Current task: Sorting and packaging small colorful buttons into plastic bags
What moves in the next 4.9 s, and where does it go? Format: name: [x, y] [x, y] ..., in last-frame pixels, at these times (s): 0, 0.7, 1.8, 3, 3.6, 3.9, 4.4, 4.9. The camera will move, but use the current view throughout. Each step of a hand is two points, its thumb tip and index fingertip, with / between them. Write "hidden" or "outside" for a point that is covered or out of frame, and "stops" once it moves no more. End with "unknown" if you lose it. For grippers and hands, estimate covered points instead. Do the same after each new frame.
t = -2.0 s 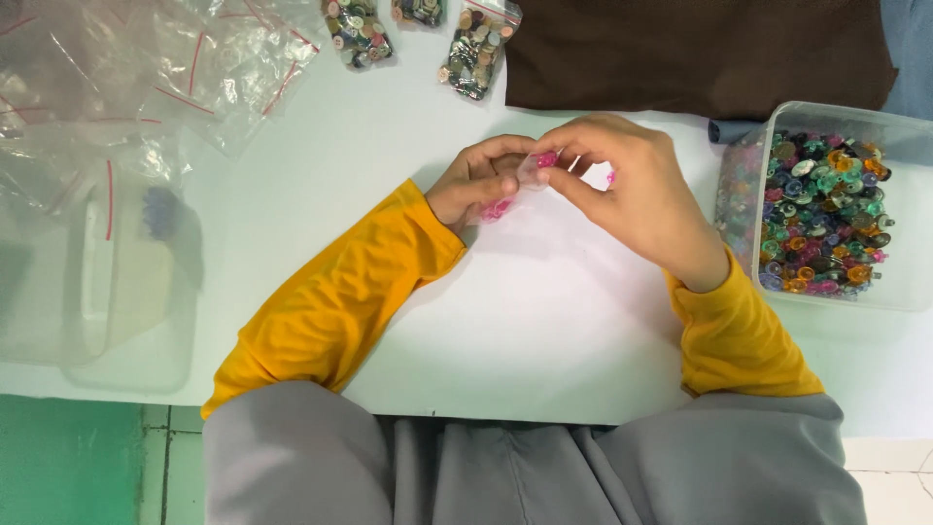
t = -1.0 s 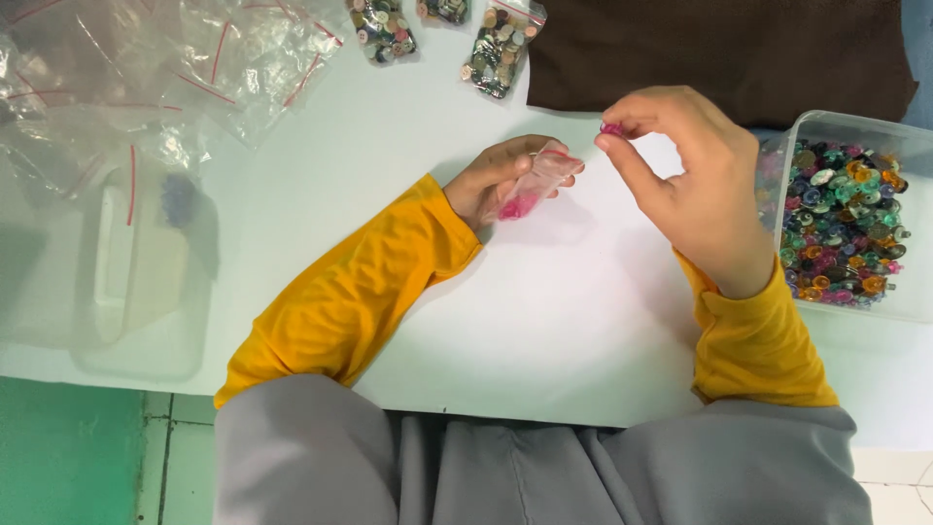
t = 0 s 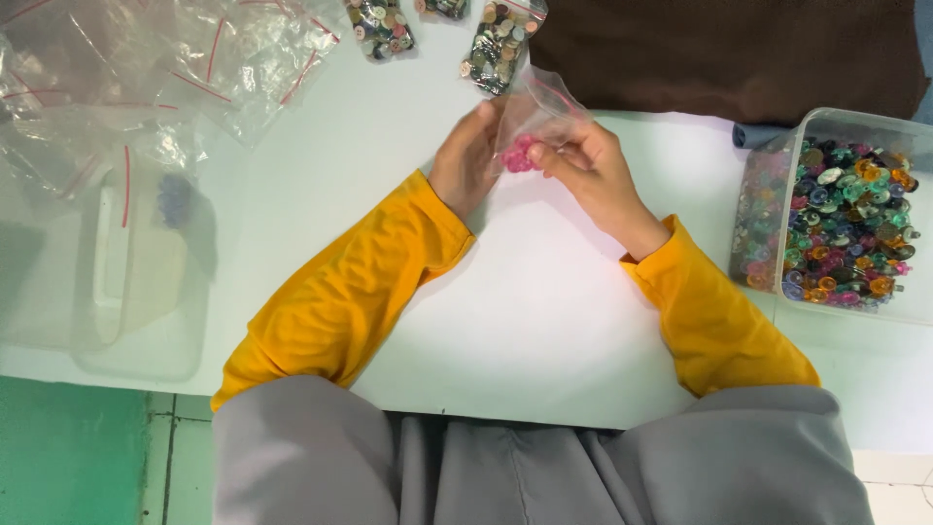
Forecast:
small clear zip bag of pink buttons: [535, 124] [566, 103] [571, 118] [568, 137] [572, 136] [584, 123] [583, 120] [584, 138]
left hand: [488, 103]/[536, 107] [546, 149]/[551, 131] [550, 162]/[546, 147] [558, 170]/[550, 127] [559, 173]/[544, 133] [555, 165]/[546, 136] stops
right hand: [532, 150]/[530, 140] [555, 141]/[560, 128] [557, 144]/[566, 128] [549, 155]/[551, 142] [553, 149]/[557, 139] [565, 140]/[570, 125] [562, 149]/[564, 130] [561, 163]/[562, 153]

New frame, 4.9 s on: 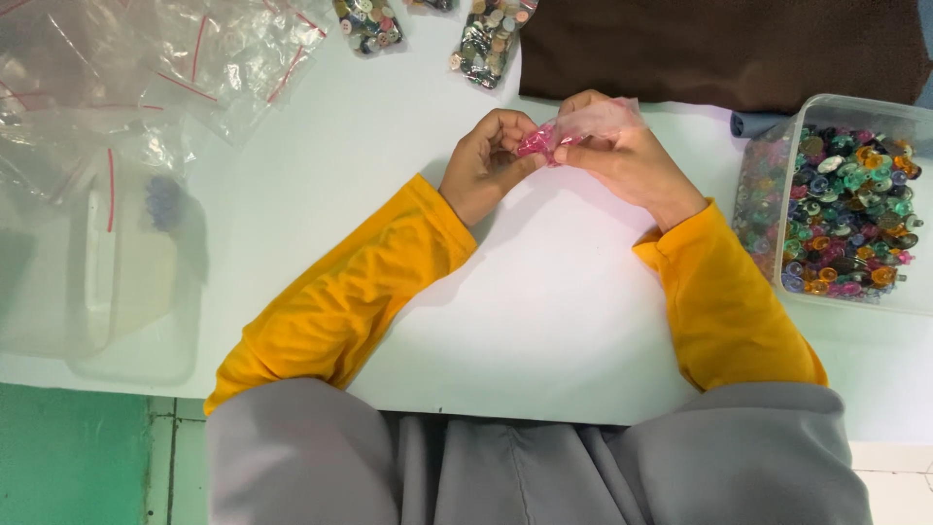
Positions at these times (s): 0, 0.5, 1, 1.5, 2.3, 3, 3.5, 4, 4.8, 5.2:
small clear zip bag of pink buttons: [574, 131] [569, 99] [574, 108] [557, 131] [548, 123] [556, 119] [543, 137] [537, 128] [577, 142] [581, 137]
left hand: [545, 158]/[534, 135] [535, 144]/[523, 120] [537, 144]/[539, 126] [534, 143]/[529, 145] [530, 143]/[524, 115] [539, 150]/[539, 135] [531, 153]/[529, 146] [531, 147]/[528, 131] [535, 167]/[532, 138] [535, 163]/[536, 137]
right hand: [552, 157]/[552, 147] [578, 124]/[571, 113] [573, 128]/[575, 122] [548, 148]/[549, 132] [540, 152]/[546, 127] [542, 159]/[548, 134] [543, 155]/[553, 146] [545, 145]/[548, 148] [550, 148]/[555, 137] [553, 152]/[557, 141]

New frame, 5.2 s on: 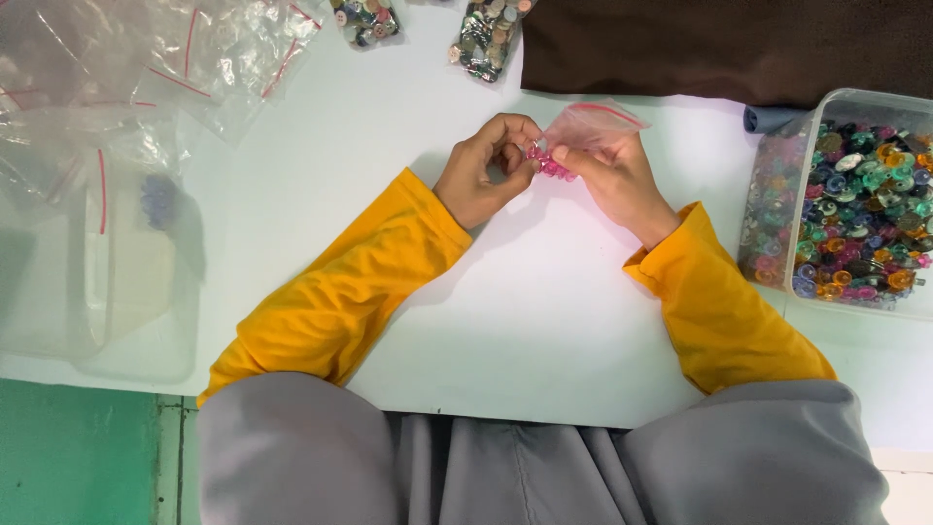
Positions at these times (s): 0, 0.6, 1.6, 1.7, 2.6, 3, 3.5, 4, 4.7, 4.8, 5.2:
small clear zip bag of pink buttons: [580, 137] [565, 110] [552, 119] [552, 117] [548, 115] [546, 118] [548, 133] [537, 167] [534, 175] [534, 176] [532, 186]
left hand: [533, 163]/[534, 137] [519, 154]/[529, 128] [532, 144]/[535, 153] [531, 143]/[534, 153] [529, 135]/[531, 152] [540, 151]/[543, 146] [539, 175]/[539, 162] [542, 182]/[541, 157] [517, 132]/[514, 135] [519, 133]/[516, 136] [538, 154]/[537, 135]
right hand: [552, 152]/[555, 141] [561, 138]/[564, 121] [551, 148]/[555, 134] [551, 147]/[555, 135] [548, 151]/[553, 135] [548, 153]/[555, 137] [558, 140]/[556, 134] [567, 136]/[562, 141] [566, 135]/[560, 151] [566, 135]/[560, 151] [556, 144]/[559, 154]

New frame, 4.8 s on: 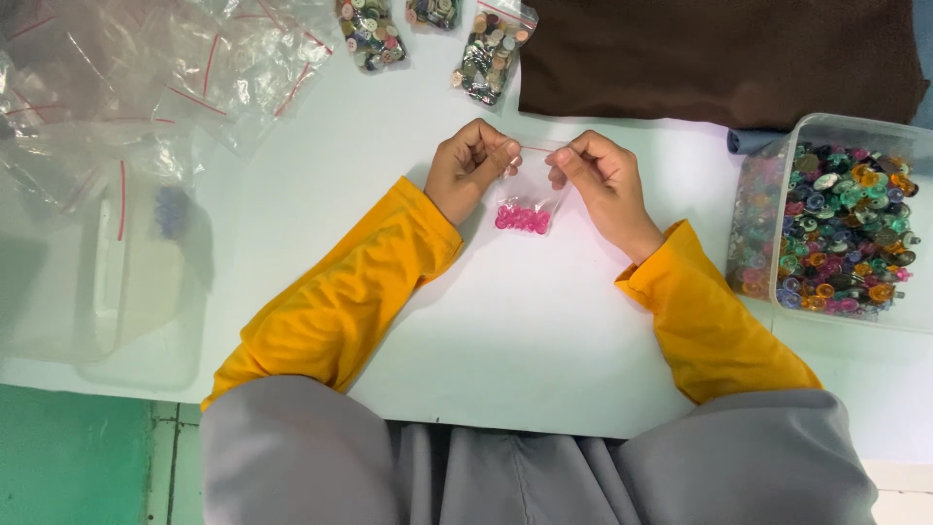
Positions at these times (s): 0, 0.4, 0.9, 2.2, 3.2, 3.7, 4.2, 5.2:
small clear zip bag of pink buttons: [531, 190] [528, 199] [524, 208] [521, 197] [217, 238] outside [81, 277] [91, 313]
left hand: [517, 149]/[514, 152] [534, 169]/[534, 151] [533, 171]/[534, 167] [523, 152]/[514, 155] [205, 219]/[199, 227] [18, 292]/[7, 306] [78, 292]/[69, 294] [105, 337]/[90, 334]
right hand: [560, 152]/[555, 167] [551, 160]/[554, 170] [542, 171]/[546, 173] [556, 160]/[560, 161] [210, 191]/[204, 179] outside [89, 248]/[85, 256] [104, 289]/[89, 296]

